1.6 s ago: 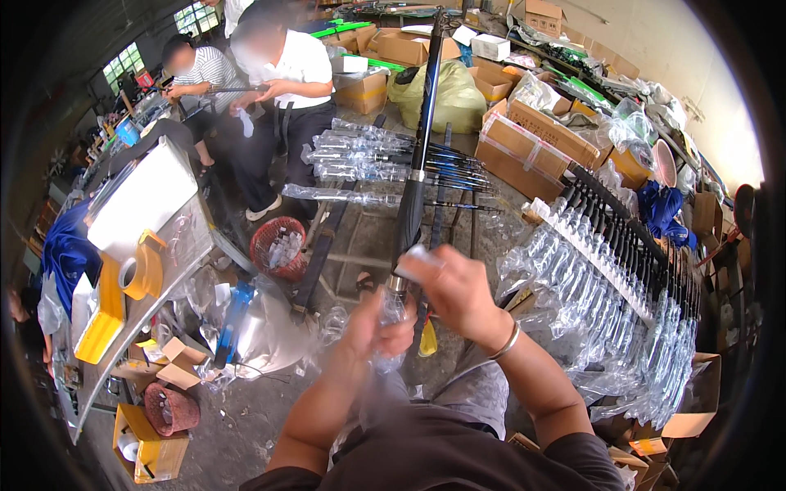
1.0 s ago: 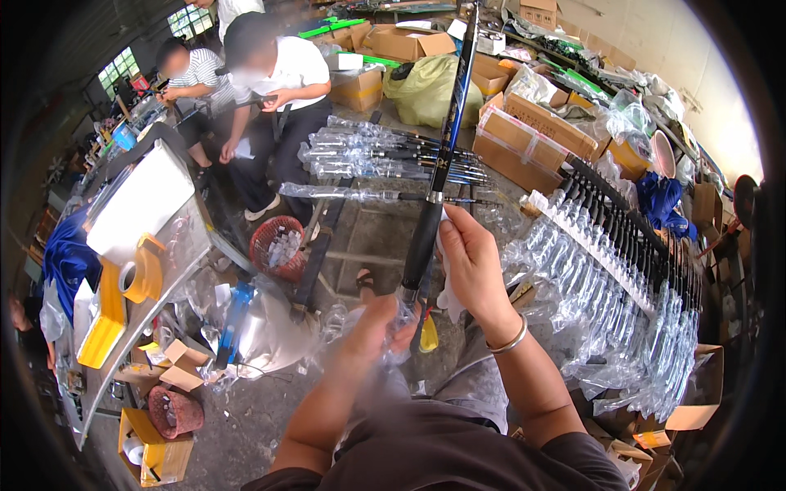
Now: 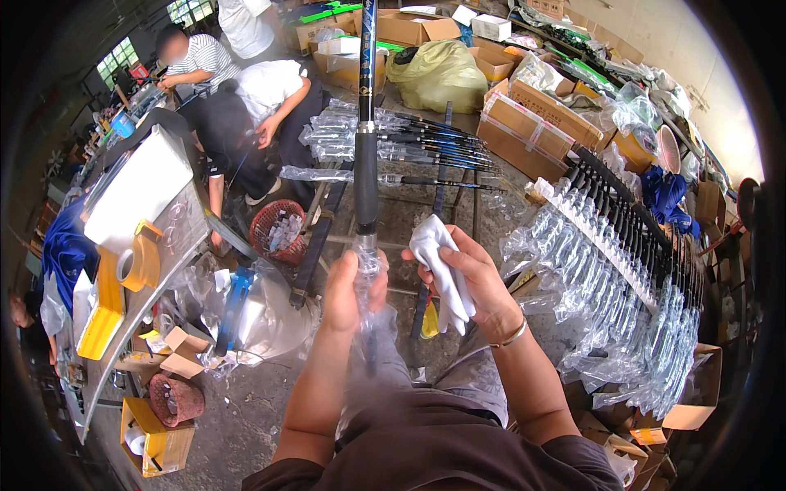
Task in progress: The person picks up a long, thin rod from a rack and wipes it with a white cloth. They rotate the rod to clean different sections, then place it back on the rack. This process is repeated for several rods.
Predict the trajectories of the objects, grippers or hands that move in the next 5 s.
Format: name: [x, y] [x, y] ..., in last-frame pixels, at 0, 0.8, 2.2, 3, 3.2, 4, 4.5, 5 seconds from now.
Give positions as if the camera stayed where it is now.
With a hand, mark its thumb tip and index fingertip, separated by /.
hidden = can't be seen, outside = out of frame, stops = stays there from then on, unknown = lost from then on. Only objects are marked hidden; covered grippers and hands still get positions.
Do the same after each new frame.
black and blue fishing rod: [366, 166] [387, 164] [422, 178] [440, 192] [438, 194] [448, 203] [447, 208] [452, 203]
white cloth: [441, 268] [432, 268] [454, 170] [443, 211] [436, 237] [458, 204] [451, 197] [445, 222]
left hand: [347, 253]/[382, 265] [404, 258]/[389, 245] [412, 286]/[414, 289] [434, 294]/[428, 287] [419, 286]/[408, 271] [405, 278]/[391, 262] [404, 282]/[391, 266] [411, 286]/[394, 270]
right hand: [442, 248]/[427, 230] [439, 243]/[422, 238] [464, 188]/[455, 160] [452, 239]/[436, 210] [448, 250]/[435, 224] [464, 227]/[459, 193] [470, 222]/[455, 187] [458, 248]/[442, 219]

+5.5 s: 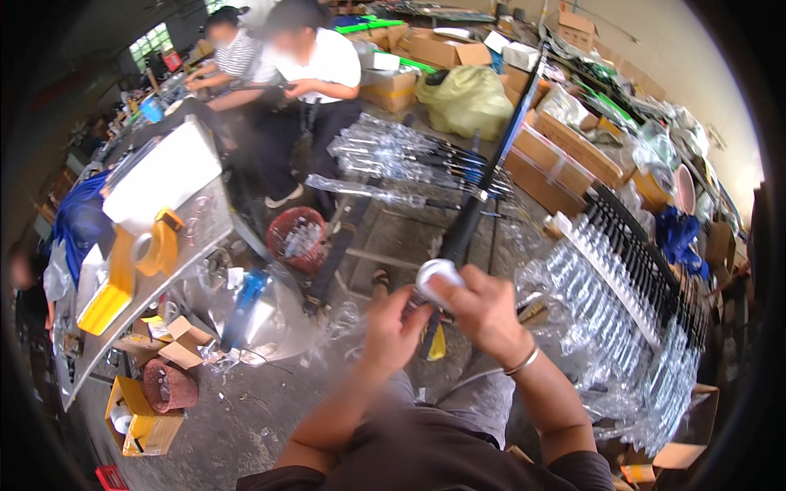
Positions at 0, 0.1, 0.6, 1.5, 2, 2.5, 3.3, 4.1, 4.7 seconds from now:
black and blue fishing rod: [468, 218] [460, 217] [455, 220] [460, 199] [461, 202] [464, 213] stops
white cloth: [436, 280] [435, 281] [442, 284] [467, 291] [472, 297] [491, 208] [437, 283] [486, 213] [453, 257]
left hand: [427, 308]/[420, 293] [422, 306]/[416, 297] [422, 308]/[418, 294] [450, 297]/[442, 293] [445, 294]/[440, 294] [451, 303]/[448, 302] [436, 299]/[419, 268] [426, 296]/[420, 275] [434, 302]/[423, 279]
right hand: [456, 296]/[436, 275] [457, 292]/[438, 271] [455, 298]/[445, 275] [482, 263]/[453, 246] [472, 292]/[466, 284] [493, 226]/[498, 192] [458, 287]/[443, 261] [495, 240]/[485, 204] [460, 274]/[452, 248]

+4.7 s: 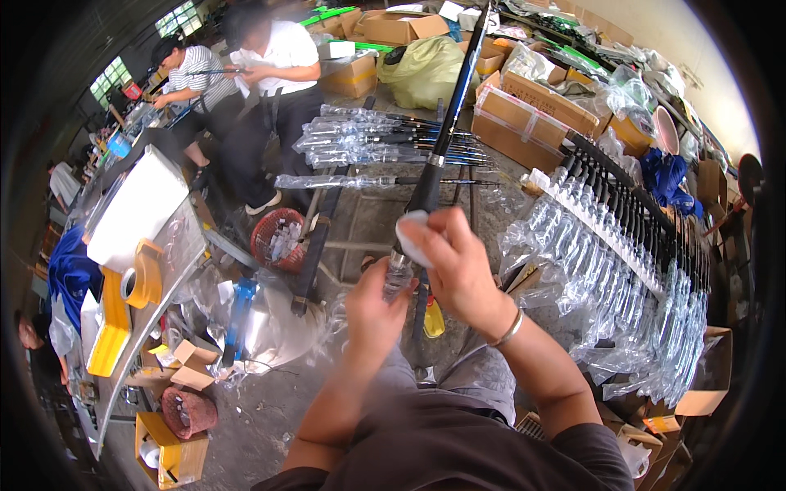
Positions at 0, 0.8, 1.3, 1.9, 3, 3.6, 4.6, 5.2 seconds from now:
black and blue fishing rod: [426, 190] [417, 186] [412, 192] [382, 187] [416, 193] [414, 192] [427, 191] [426, 188]
white cloth: [413, 236] [406, 240] [409, 292] [470, 274] [399, 256] [430, 237] [424, 195] [405, 294]
left hand: [408, 284]/[393, 262] [410, 287]/[397, 265] [404, 285]/[388, 262] [391, 285]/[399, 272] [403, 283]/[388, 263] [402, 290]/[388, 265] [387, 282]/[377, 250] [388, 283]/[378, 251]
right hand: [425, 252]/[409, 226] [421, 261]/[401, 239] [421, 285]/[394, 267] [467, 270]/[454, 260] [425, 275]/[394, 255] [443, 244]/[415, 215] [437, 221]/[420, 191] [418, 277]/[393, 256]

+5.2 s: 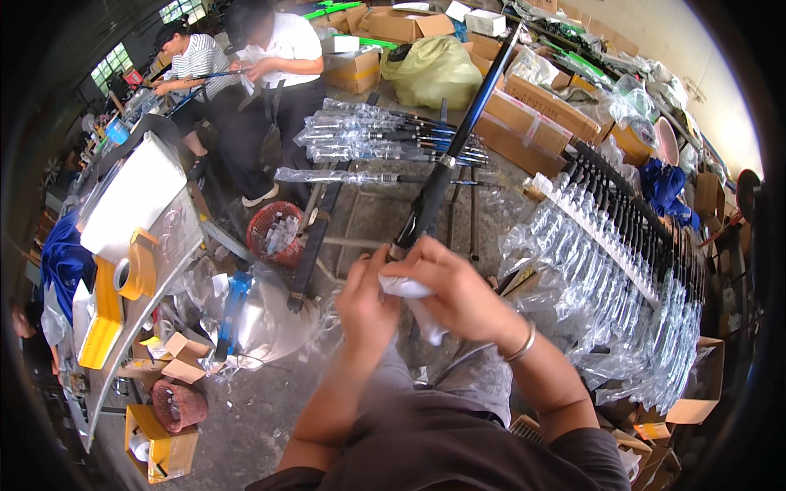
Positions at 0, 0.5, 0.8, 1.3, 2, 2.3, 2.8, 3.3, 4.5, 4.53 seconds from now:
black and blue fishing rod: [435, 188] [422, 187] [425, 187] [420, 192] [379, 182] [379, 179] [400, 188] [405, 192] [418, 197] [419, 197]
white cloth: [411, 295] [441, 206] [406, 302] [408, 298] [434, 238] [447, 248] [461, 246] [462, 249] [450, 215] [450, 213]
left hand: [392, 282]/[383, 249] [389, 277]/[377, 248] [388, 281]/[380, 250] [384, 280]/[374, 253] [361, 273]/[345, 248] [362, 272]/[344, 248] [381, 277]/[362, 251] [387, 282]/[367, 256] [383, 285]/[368, 258] [382, 285]/[368, 259]
right hand: [426, 277]/[401, 255] [451, 221]/[432, 190] [423, 282]/[395, 257] [424, 276]/[396, 252] [452, 213]/[438, 202] [435, 238]/[427, 243] [463, 217]/[446, 227] [468, 224]/[454, 230] [459, 227]/[447, 200] [459, 223]/[446, 195]

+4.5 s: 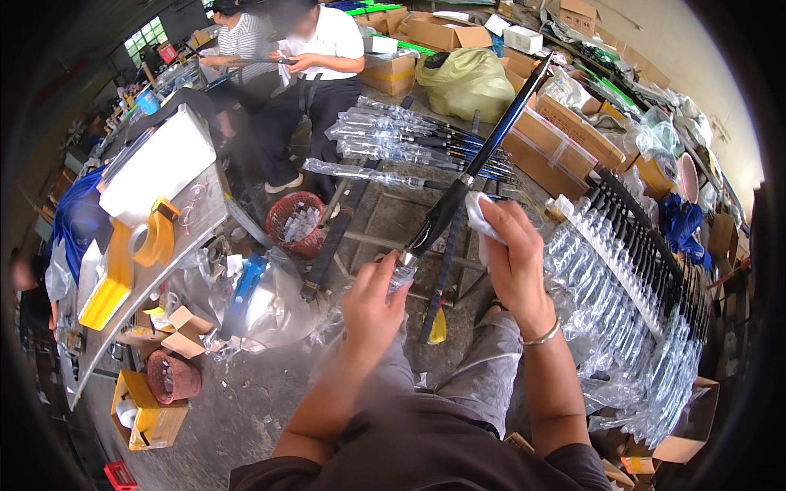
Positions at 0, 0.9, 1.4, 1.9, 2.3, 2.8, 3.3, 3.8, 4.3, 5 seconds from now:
black and blue fishing rod: [451, 203] [449, 197] [439, 193] [447, 204] [444, 203] [469, 216] [454, 204] [446, 204] [456, 206] [449, 200]
white cloth: [480, 221] [411, 279] [464, 186] [469, 196] [465, 213] [482, 215] [460, 307] [447, 292] [485, 221] [448, 267]
left hand: [403, 283]/[394, 256] [404, 284]/[395, 255] [406, 286]/[412, 268] [394, 286]/[430, 294] [404, 284]/[421, 284] [423, 294]/[412, 273] [419, 291]/[412, 275] [415, 290]/[419, 282] [421, 293]/[428, 285] [424, 283]/[424, 273]
right hand: [487, 232]/[479, 203] [421, 303]/[403, 279] [477, 202]/[465, 175] [475, 215]/[464, 184] [471, 235]/[458, 204] [487, 231]/[480, 199] [462, 310]/[435, 292] [449, 296]/[429, 279] [486, 191]/[468, 190] [437, 263]/[437, 266]

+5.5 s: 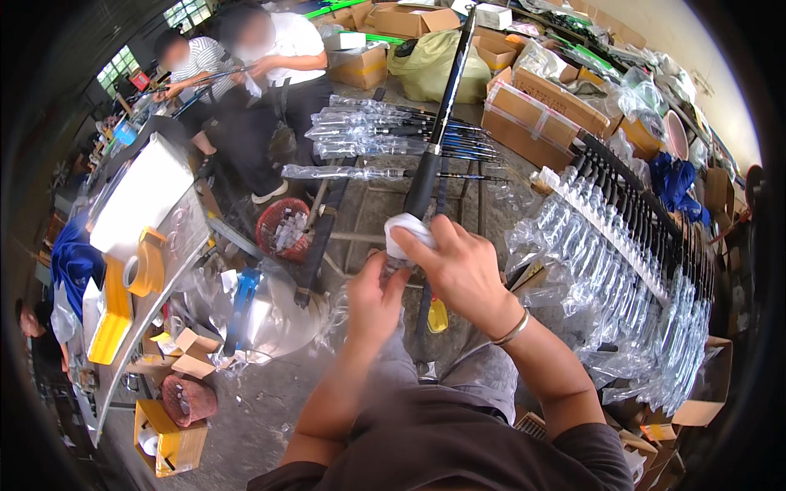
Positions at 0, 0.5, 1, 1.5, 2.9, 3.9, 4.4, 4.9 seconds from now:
black and blue fishing rod: [424, 182] [438, 182] [443, 195] [427, 199] [465, 221] [466, 223] [478, 219] [458, 219]
white cloth: [407, 236] [461, 244] [444, 258] [460, 245] [471, 207] [472, 210] [504, 177] [472, 218]
left hand: [405, 269]/[395, 256] [412, 272]/[418, 265] [416, 280]/[420, 275] [406, 285]/[402, 271] [416, 315]/[428, 314] [412, 321]/[421, 319] [420, 320]/[408, 300] [411, 308]/[399, 289]
right hand: [424, 264]/[402, 231] [464, 234]/[449, 234] [433, 246]/[422, 246] [457, 255]/[449, 232] [484, 217]/[463, 196] [481, 218]/[463, 194] [508, 189]/[499, 168] [482, 222]/[463, 199]

